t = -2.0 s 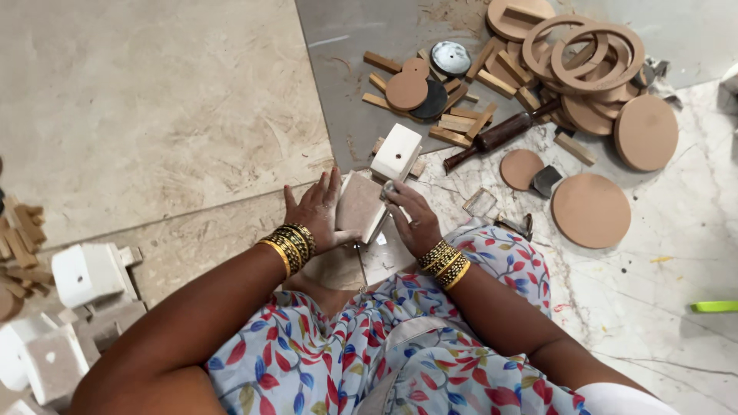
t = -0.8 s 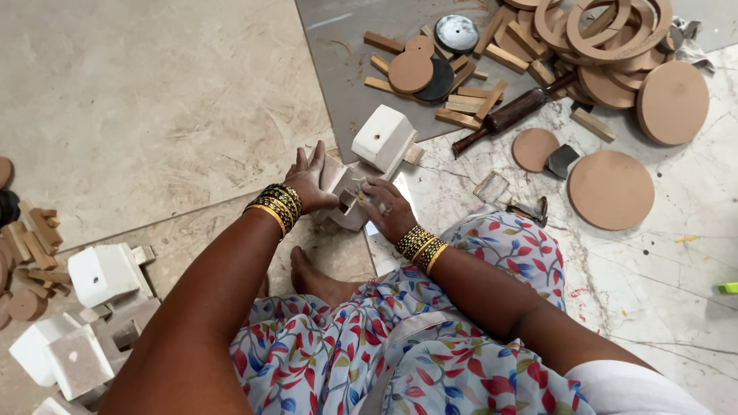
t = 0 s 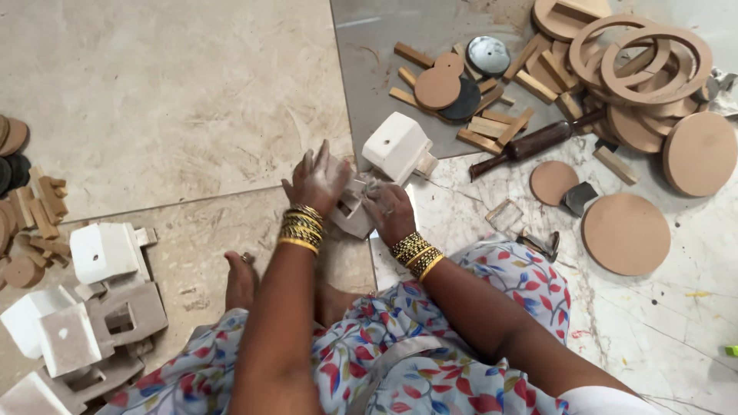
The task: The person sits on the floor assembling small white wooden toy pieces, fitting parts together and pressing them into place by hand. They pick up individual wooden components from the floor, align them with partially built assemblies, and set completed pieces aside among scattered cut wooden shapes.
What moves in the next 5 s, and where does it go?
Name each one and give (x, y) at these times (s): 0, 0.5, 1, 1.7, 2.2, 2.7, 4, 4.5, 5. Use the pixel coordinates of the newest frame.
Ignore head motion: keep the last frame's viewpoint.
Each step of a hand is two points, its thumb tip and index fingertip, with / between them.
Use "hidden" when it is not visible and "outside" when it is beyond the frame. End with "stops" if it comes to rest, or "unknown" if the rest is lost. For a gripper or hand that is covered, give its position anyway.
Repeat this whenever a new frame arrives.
small folded gray sandpaper: (369, 188) (373, 193) (371, 193) hidden hidden (370, 228) (359, 173) (345, 198) (354, 178)
left hand: (354, 169)/(324, 140) (372, 171)/(336, 140) (369, 174)/(334, 144) (366, 167)/(331, 141) (368, 164)/(332, 138) (364, 159)/(329, 136) (323, 153)/(325, 153) (323, 154)/(330, 148) (311, 153)/(332, 148)
right hand: (371, 204)/(376, 196) (376, 200)/(380, 195) (374, 205)/(378, 200) (379, 208)/(380, 206) (366, 233)/(363, 225) (361, 231)/(363, 224) (353, 199)/(352, 191) (345, 207)/(348, 201) (350, 198)/(352, 195)

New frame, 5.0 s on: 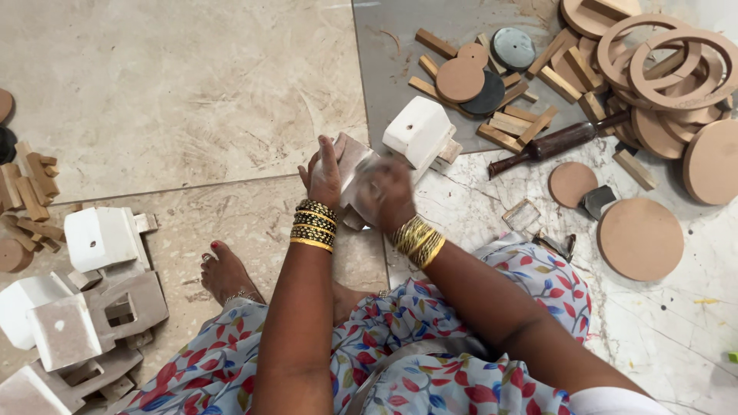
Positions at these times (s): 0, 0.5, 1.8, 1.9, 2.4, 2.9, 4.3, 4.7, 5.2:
white wooden toy truck body: (386, 161) (382, 161) (388, 166) (386, 166) (380, 173) (380, 176) (382, 179) (376, 179) (372, 174)
small folded gray sandpaper: (367, 168) (363, 165) (435, 155) (446, 153) (411, 149) (428, 131) (427, 136) hidden hidden
left hand: (323, 140)/(343, 136) (315, 139)/(342, 136) (378, 166)/(339, 130) (376, 165)/(336, 129) (369, 174)/(328, 134) (364, 178)/(325, 139) (364, 178)/(326, 139) (362, 176)/(324, 139) (355, 173)/(319, 135)
right hand: (361, 189)/(363, 186) (352, 198)/(352, 189) (441, 161)/(439, 164) (456, 154)/(452, 154) (408, 158)/(412, 151) (412, 149)/(412, 147) (414, 150)/(415, 152) (405, 150)/(405, 151) (403, 145)/(401, 144)

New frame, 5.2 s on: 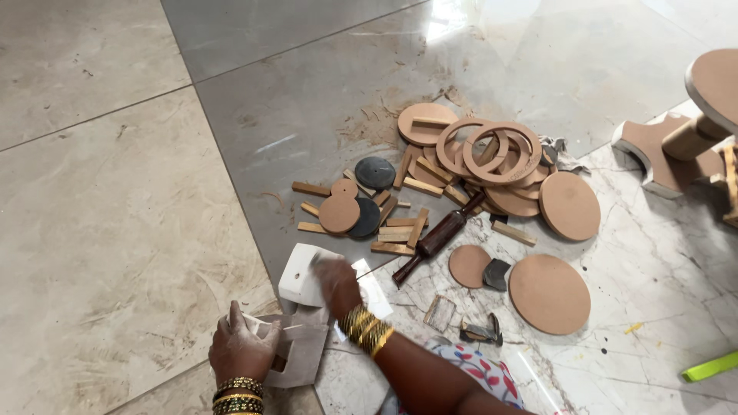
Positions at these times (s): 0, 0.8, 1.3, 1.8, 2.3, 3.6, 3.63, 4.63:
white wooden toy truck body: (297, 317) (303, 316) (304, 312) (308, 305) (305, 298) (313, 283) (309, 283) outside
small folded gray sandpaper: hidden (331, 266) (324, 266) (330, 270) (330, 261) (371, 240) (369, 239) (372, 251)
left hand: (280, 323)/(233, 301) (289, 321)/(239, 300) (291, 318)/(240, 297) (295, 308)/(245, 288) (305, 295)/(251, 274) (325, 311)/(288, 262) (321, 309)/(284, 261) outside
right hand: (318, 278)/(316, 277) (327, 279)/(331, 271) (330, 281)/(332, 271) (325, 273)/(330, 269) (328, 263)/(330, 258) (366, 231)/(366, 231) (364, 231)/(365, 232) (366, 246)/(367, 242)

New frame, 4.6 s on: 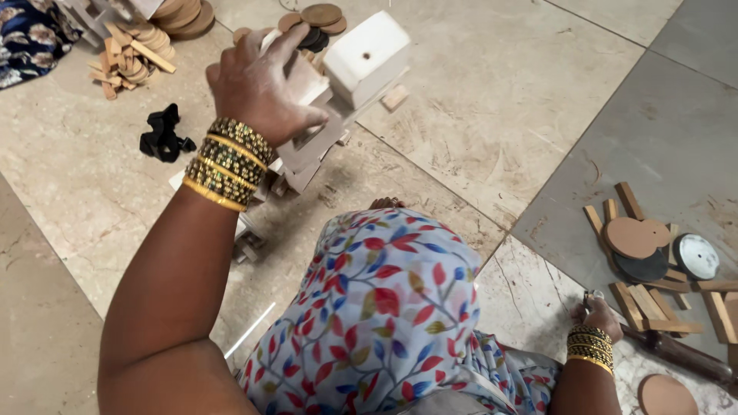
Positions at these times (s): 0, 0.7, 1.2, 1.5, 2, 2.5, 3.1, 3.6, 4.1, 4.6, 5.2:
white wooden toy truck body: (325, 101) (312, 197) (320, 185) (416, 161) (682, 328) outside outside stops
white wooden toy truck body with spotted roof: (303, 147) (303, 147) (303, 147) (303, 147) (303, 147) (303, 147) (303, 147) (303, 147) (305, 148) (333, 148) (506, 241)
small folded gray sandpaper: (588, 300) (592, 314) (518, 307) (476, 303) hidden hidden hidden (510, 293) (523, 313) (520, 311) (539, 316)
left hand: (329, 121)/(298, 25) (321, 216)/(301, 162) (318, 210)/(309, 168) (391, 190)/(417, 148) (585, 309)/(669, 302) outside (541, 235)/(571, 204) (234, 178)/(194, 151) (308, 171)/(261, 132) (331, 164)/(306, 117) (451, 242)/(495, 206)
right hand: (593, 291)/(594, 291) (597, 306)/(600, 304) (567, 309)/(566, 303) (470, 310)/(472, 304) (442, 290)/(442, 292) (474, 270)/(471, 267) (469, 285)/(470, 278) (518, 295)/(510, 286) (528, 309)/(521, 303) (521, 306)/(518, 299) (535, 313)/(539, 307)

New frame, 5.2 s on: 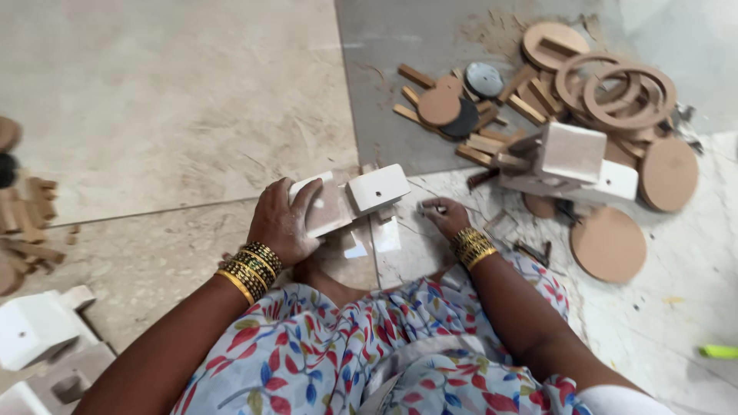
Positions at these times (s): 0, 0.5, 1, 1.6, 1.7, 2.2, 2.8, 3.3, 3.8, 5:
white wooden toy truck body with spotted roof: (346, 205) (356, 219) (357, 219) (368, 218) (368, 216) (368, 215) (371, 213) (370, 210) (371, 210) (363, 189)
small folded gray sandpaper: (427, 209) (433, 193) (399, 200) (396, 211) (412, 195) (400, 201) (416, 180) (394, 188) (408, 178) (390, 177)
left hand: (314, 235)/(316, 177) (322, 266)/(313, 190) (321, 262)/(301, 194) (336, 262)/(316, 194) (337, 261)/(316, 193) (337, 261)/(317, 193) (341, 259)/(318, 191) (345, 255)/(320, 188) (348, 252)/(322, 186) (345, 238)/(310, 178)
right hand: (423, 209)/(421, 201) (434, 198)/(441, 181) (397, 218)/(395, 204) (403, 218)/(399, 209) (408, 211)/(405, 201) (405, 204)/(403, 197) (409, 194)/(408, 184) (395, 195)/(394, 188) (406, 185)/(406, 179) (394, 194)/(390, 187)

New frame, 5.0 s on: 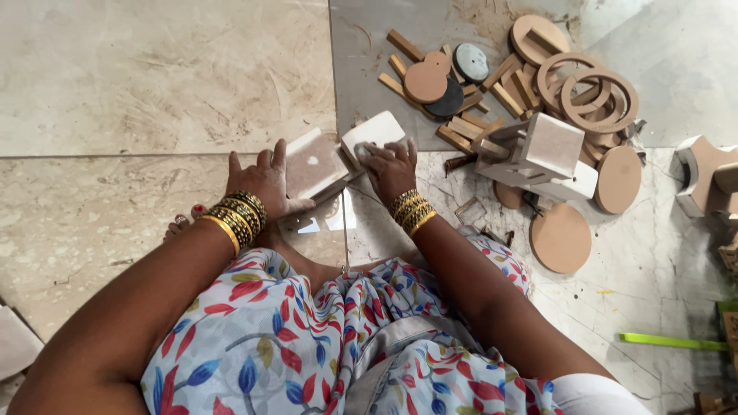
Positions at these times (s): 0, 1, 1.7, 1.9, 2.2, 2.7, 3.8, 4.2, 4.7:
small folded gray sandpaper: (364, 151) (356, 204) (318, 177) (324, 150) (320, 153) hidden hidden hidden (293, 160)
left hand: (313, 210)/(279, 140) (308, 214)/(288, 139) (312, 214)/(290, 136) (312, 214)/(289, 137) (314, 211)/(290, 136) (311, 210)/(285, 127) (304, 216)/(273, 131) (304, 215)/(276, 129) (176, 120)/(268, 137)
right hand: (367, 170)/(363, 161) (357, 223)/(356, 206) (320, 192)/(320, 171) (316, 181)/(313, 158) (316, 186)/(311, 168) (314, 178)/(313, 164) (299, 175)/(298, 168) (289, 178)/(292, 170) (287, 175)/(294, 166)

